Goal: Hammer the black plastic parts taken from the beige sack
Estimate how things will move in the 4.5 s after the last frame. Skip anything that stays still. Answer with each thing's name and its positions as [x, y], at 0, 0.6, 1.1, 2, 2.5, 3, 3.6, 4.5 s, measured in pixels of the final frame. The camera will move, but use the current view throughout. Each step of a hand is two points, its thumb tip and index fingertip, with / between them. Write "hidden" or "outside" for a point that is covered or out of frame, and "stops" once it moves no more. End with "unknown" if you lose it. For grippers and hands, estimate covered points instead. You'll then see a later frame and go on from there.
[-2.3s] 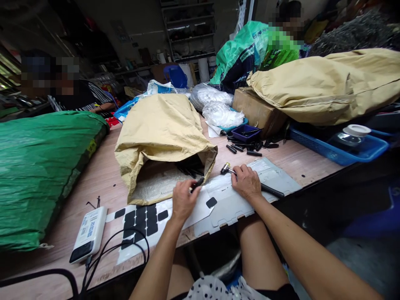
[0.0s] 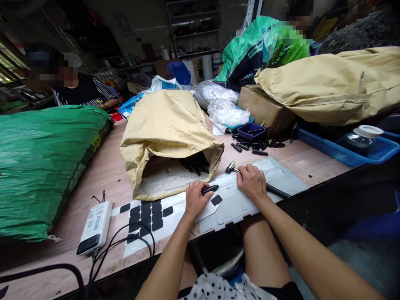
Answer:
small hammer with black handle: [237, 171] [238, 171] [237, 171] [236, 170] [236, 170] [233, 179] [221, 186] [234, 173]
black plastic part: [210, 189] [238, 269] hidden hidden hidden hidden hidden hidden
black plastic part: hidden hidden hidden [190, 171] [208, 189] stops
left hand: [210, 193]/[210, 189] [239, 271]/[238, 267] unknown
right hand: [239, 173]/[239, 171] [239, 173]/[239, 171] [239, 173]/[239, 171] [238, 173]/[239, 171] [238, 173]/[239, 171] [236, 182]/[232, 176] [226, 191]/[219, 183] [236, 177]/[234, 172]

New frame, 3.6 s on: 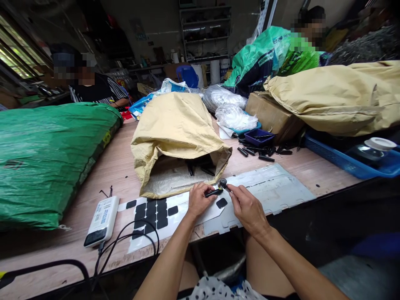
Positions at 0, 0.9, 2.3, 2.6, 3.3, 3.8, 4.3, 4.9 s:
small hammer with black handle: [227, 188] [240, 177] [240, 177] [240, 177] [240, 176] [241, 176] [230, 187] [223, 193]
black plastic part: [208, 172] [208, 172] [208, 172] [208, 172] [218, 185] [218, 192] [217, 191] [214, 192]
left hand: [215, 196]/[214, 191] [213, 196]/[214, 192] [235, 257]/[230, 267] [244, 238]/[244, 241] [217, 189]/[216, 186] [219, 195]/[219, 192] [220, 193]/[219, 189] [218, 194]/[218, 192]
right hand: [232, 194]/[226, 186] [242, 181]/[240, 176] [241, 180]/[242, 177] [241, 180]/[242, 177] [241, 180]/[241, 177] [243, 179]/[242, 176] [234, 193]/[229, 187] [228, 195]/[223, 191]

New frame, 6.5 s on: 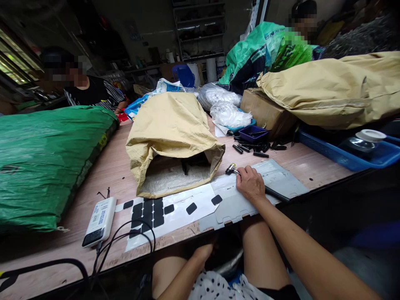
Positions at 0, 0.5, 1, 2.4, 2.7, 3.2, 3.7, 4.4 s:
small hammer with black handle: [237, 172] [237, 172] [236, 171] [224, 187] [218, 190] [237, 174] stops
black plastic part: [185, 167] [185, 167] [190, 177] [210, 189] [209, 189] [211, 189] [210, 189] [226, 239]
left hand: [219, 232]/[217, 248] [193, 172]/[193, 176] [193, 179]/[191, 177] [213, 192]/[214, 187] [213, 192]/[214, 189] [211, 193]/[211, 189] [210, 193]/[210, 188] [226, 240]/[228, 240]
right hand: [238, 175]/[238, 172] [238, 175]/[239, 172] [238, 175]/[239, 172] [230, 190]/[223, 182] [225, 194]/[217, 186] [241, 177]/[238, 173] stops

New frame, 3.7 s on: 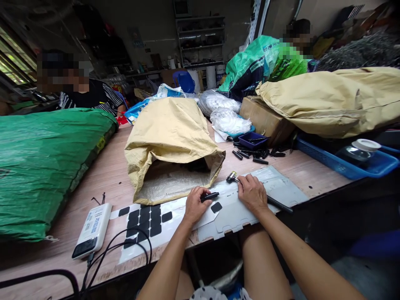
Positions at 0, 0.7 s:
black plastic part: [209, 196] [228, 251]
left hand: [209, 201]/[210, 195] [228, 252]/[229, 252]

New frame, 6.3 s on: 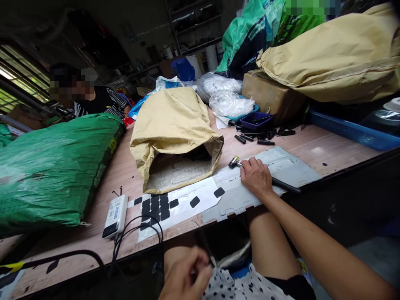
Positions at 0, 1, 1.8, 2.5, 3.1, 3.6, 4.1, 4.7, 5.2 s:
small hammer with black handle: [240, 164] [240, 164] [221, 180] [241, 164] stops
black plastic part: hidden [211, 181] [210, 182] [211, 183] [211, 180] [237, 255] hidden hidden hidden
right hand: [242, 167]/[243, 165] [242, 167]/[242, 165] [225, 182]/[220, 176] [245, 168]/[242, 163] [244, 167]/[243, 163] [240, 167]/[244, 164] stops

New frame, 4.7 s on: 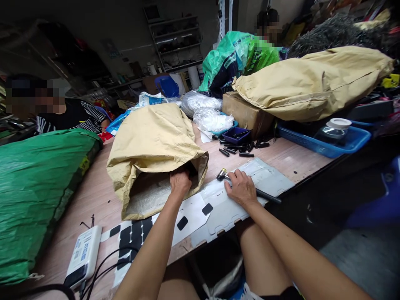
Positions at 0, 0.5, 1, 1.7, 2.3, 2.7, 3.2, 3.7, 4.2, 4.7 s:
small hammer with black handle: [227, 178] [228, 178] [224, 181] [202, 200] [228, 177] stops
black plastic part: hidden [205, 197] [202, 198] [197, 200] [203, 195] [203, 194] hidden hidden hidden hidden
black plastic part: hidden hidden hidden hidden hidden hidden hidden hidden [180, 179] [201, 199]
left hand: [188, 178]/[190, 175] [203, 200]/[203, 197] [203, 202]/[202, 198] [203, 201]/[200, 202] [200, 199]/[201, 197] [196, 195]/[200, 200] [220, 256]/[217, 273] [221, 233]/[223, 236] [183, 181]/[181, 178] [203, 202]/[202, 198]
right hand: [227, 181]/[229, 178] [227, 182]/[229, 179] [227, 184]/[223, 181] [207, 202]/[202, 195] [229, 180]/[227, 175] stops

